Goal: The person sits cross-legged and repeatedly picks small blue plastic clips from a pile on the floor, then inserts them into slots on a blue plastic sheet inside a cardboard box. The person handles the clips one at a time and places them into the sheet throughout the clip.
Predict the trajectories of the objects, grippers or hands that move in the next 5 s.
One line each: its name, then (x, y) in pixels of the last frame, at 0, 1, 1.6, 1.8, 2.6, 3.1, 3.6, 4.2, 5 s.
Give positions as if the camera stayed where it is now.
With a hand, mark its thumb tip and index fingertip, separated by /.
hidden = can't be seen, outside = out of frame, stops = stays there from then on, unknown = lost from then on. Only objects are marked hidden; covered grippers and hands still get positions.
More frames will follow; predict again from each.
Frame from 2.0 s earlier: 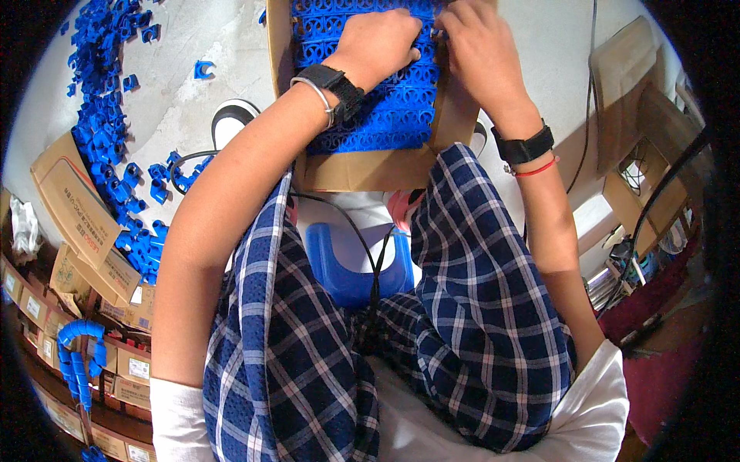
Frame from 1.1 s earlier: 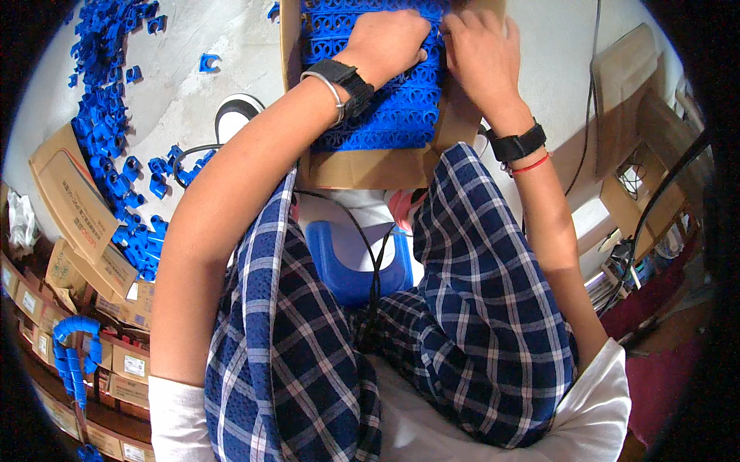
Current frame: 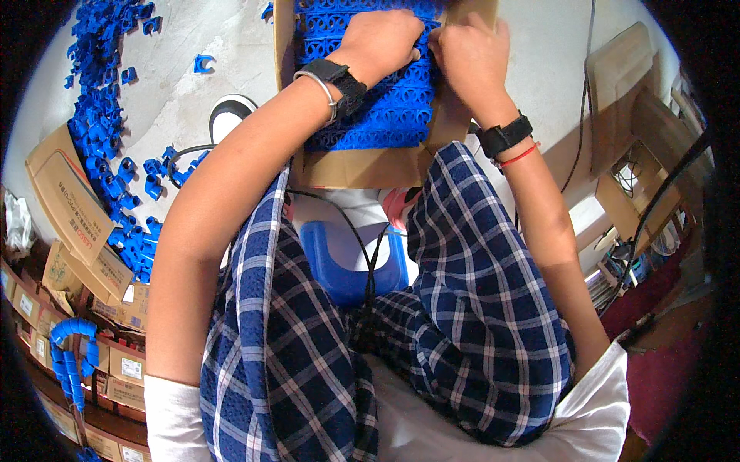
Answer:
open cardboard box of blue clips: (376, 81) (376, 81) (376, 81) (376, 81) (376, 81) (376, 81) (378, 81) (383, 85) (389, 89)
left hand: (416, 54)/(409, 36) (415, 54)/(407, 37) (412, 48)/(406, 35) (432, 15)/(424, 8) outside (337, 48)/(335, 45) (361, 131)/(362, 120) (353, 159)/(349, 155) (281, 105)/(279, 95)
right hand: (445, 42)/(443, 48) (445, 42)/(444, 45) (449, 29)/(433, 13) (461, 28)/(454, 11) (381, 39)/outside (398, 70)/(394, 61) (371, 54)/(377, 41) (322, 59)/(322, 47) (340, 41)/(335, 28)

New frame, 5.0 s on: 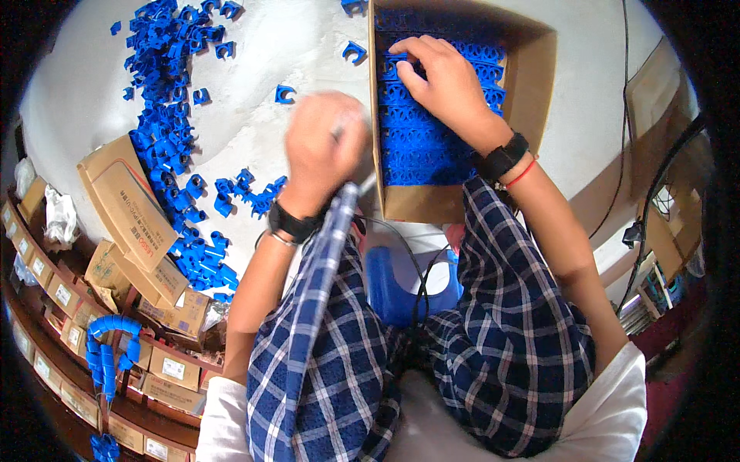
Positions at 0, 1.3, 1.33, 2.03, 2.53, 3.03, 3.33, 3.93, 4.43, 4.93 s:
pile of loose blue clips: (164, 104) (173, 47) (176, 47) (194, 60) (203, 70) (233, 55) (245, 43) (270, 31) (222, 56) (220, 73)
left hand: (355, 121)/(354, 112) (176, 53)/(120, 62) (174, 50)/(123, 58) (141, 42)/(127, 39) (170, 25)/(163, 9) outside outside outside (300, 60)/(316, 24) (298, 41)/(281, 2)
right hand: (403, 65)/(398, 53) (533, 219)/(533, 216) (527, 226)/(526, 223) (493, 234)/(494, 235) (490, 229)/(493, 232) (537, 201)/(537, 206) (580, 178)/(578, 174) (547, 217)/(551, 201) (548, 188)/(546, 170) (540, 77)/(527, 56)

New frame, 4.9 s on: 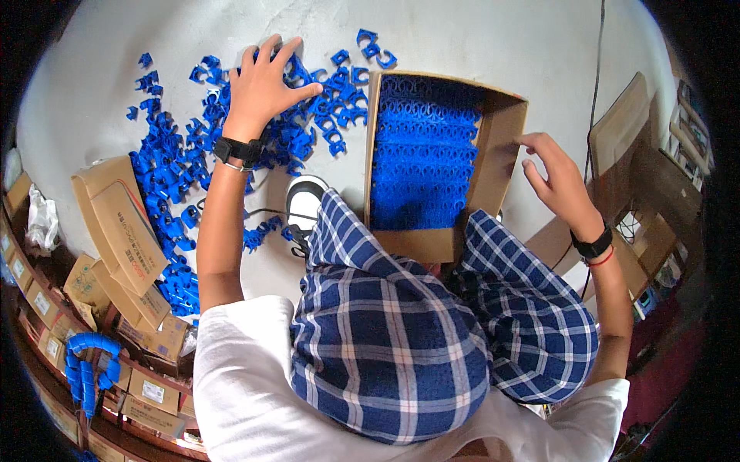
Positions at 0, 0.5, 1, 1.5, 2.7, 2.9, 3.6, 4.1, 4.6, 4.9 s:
pile of loose blue clips: (237, 125) (244, 142) stops
blue plastic clip: hidden hidden hidden (279, 92) (426, 116) (424, 125) (419, 115) (393, 131) stops
blue plastic clip: hidden hidden hidden hidden hidden hidden (150, 160) (271, 152) (307, 159) (312, 160)
left hand: (308, 86)/(297, 41) (298, 92)/(300, 53) (298, 94)/(299, 69) (280, 98)/(269, 87) (387, 216)/(390, 202) (390, 229)/(402, 205) (164, 147)/(147, 131) (279, 137)/(277, 118) (320, 145)/(320, 127) (327, 144)/(328, 127)
right hand: (527, 163)/(520, 143) (466, 145)/(454, 127) (410, 153)/(391, 137) (411, 151)/(397, 131) (427, 121)/(419, 106) (424, 128)/(414, 116) (417, 128)/(418, 112) (397, 137)/(397, 128) (395, 139)/(389, 133) (394, 138)/(390, 134)

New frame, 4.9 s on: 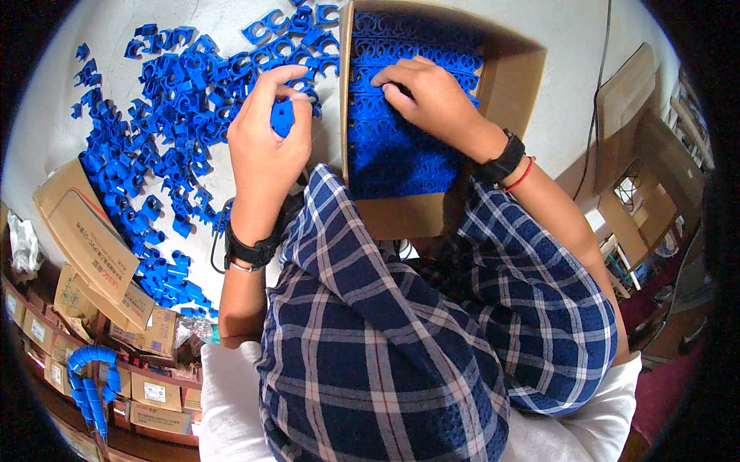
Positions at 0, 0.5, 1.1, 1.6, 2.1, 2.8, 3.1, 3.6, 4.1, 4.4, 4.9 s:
blue plastic clip: (282, 117) (349, 137) (360, 149) (376, 91) (372, 107) (408, 78) (400, 82) stops
left hand: (301, 96)/(301, 75) (367, 131)/(359, 83) (362, 144)/(363, 97) (382, 129)/(357, 84) (358, 100)/(352, 102) (317, 85)/(315, 75) (324, 85)/(324, 74) stops
right hand: (387, 87)/(382, 84) (358, 152)/(342, 112) (363, 167)/(357, 137) (388, 76)/(374, 69) (386, 107)/(360, 85) (415, 81)/(416, 72) (402, 89)/(406, 81) (402, 93)/(408, 86) (408, 94)/(406, 86) (407, 94)/(404, 85) (403, 95)/(399, 83)

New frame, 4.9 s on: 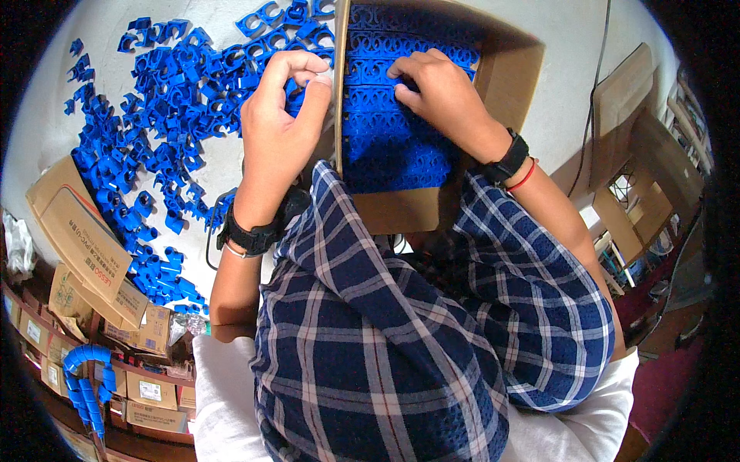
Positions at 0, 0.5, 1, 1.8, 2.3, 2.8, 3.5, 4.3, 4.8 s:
blue plastic clip: hidden hidden hidden (350, 97) (434, 38) (414, 74) (415, 77) (413, 77) hidden
blue plastic clip: hidden hidden hidden (329, 146) hidden hidden hidden hidden (329, 105)
left hand: (321, 80)/(319, 68) (320, 69)/(325, 66) (324, 75)/(324, 72) (326, 75)/(359, 53) (336, 109)/(360, 52) (328, 102)/(355, 61) (327, 102)/(358, 64) (333, 95)/(356, 64) (257, 49)/(337, 21)
right hand: (402, 89)/(398, 77) (415, 88)/(417, 83) (411, 88)/(417, 83) (367, 119)/(362, 86) (441, 57)/(442, 41) (429, 81)/(427, 77) (426, 84)/(426, 82) (423, 82)/(424, 77) (370, 114)/(388, 92)

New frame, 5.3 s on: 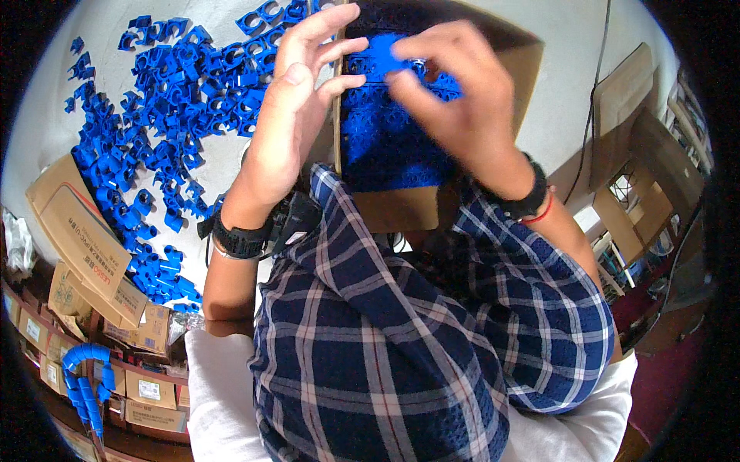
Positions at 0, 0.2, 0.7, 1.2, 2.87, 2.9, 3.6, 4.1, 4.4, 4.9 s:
blue plastic clip: (382, 58) (460, 24) (401, 92) (394, 42) (430, 73) (431, 72) hidden hidden hidden hidden
left hand: (286, 53)/(341, 8) (344, 78)/(351, 36) (390, 108)/(409, 72) (397, 67)/(378, 47) (394, 51)/(412, 37) (389, 48)/(407, 34) (314, 66)/outside (300, 65)/(282, 8) (289, 59)/(277, 18) (275, 68)/(270, 35)
right hand: (396, 78)/(400, 57) (456, 38)/(460, 29) (398, 105)/(400, 73) (412, 70)/(409, 34) (439, 79)/(437, 73) (440, 78)/(438, 71) (437, 71)/(439, 50) stops

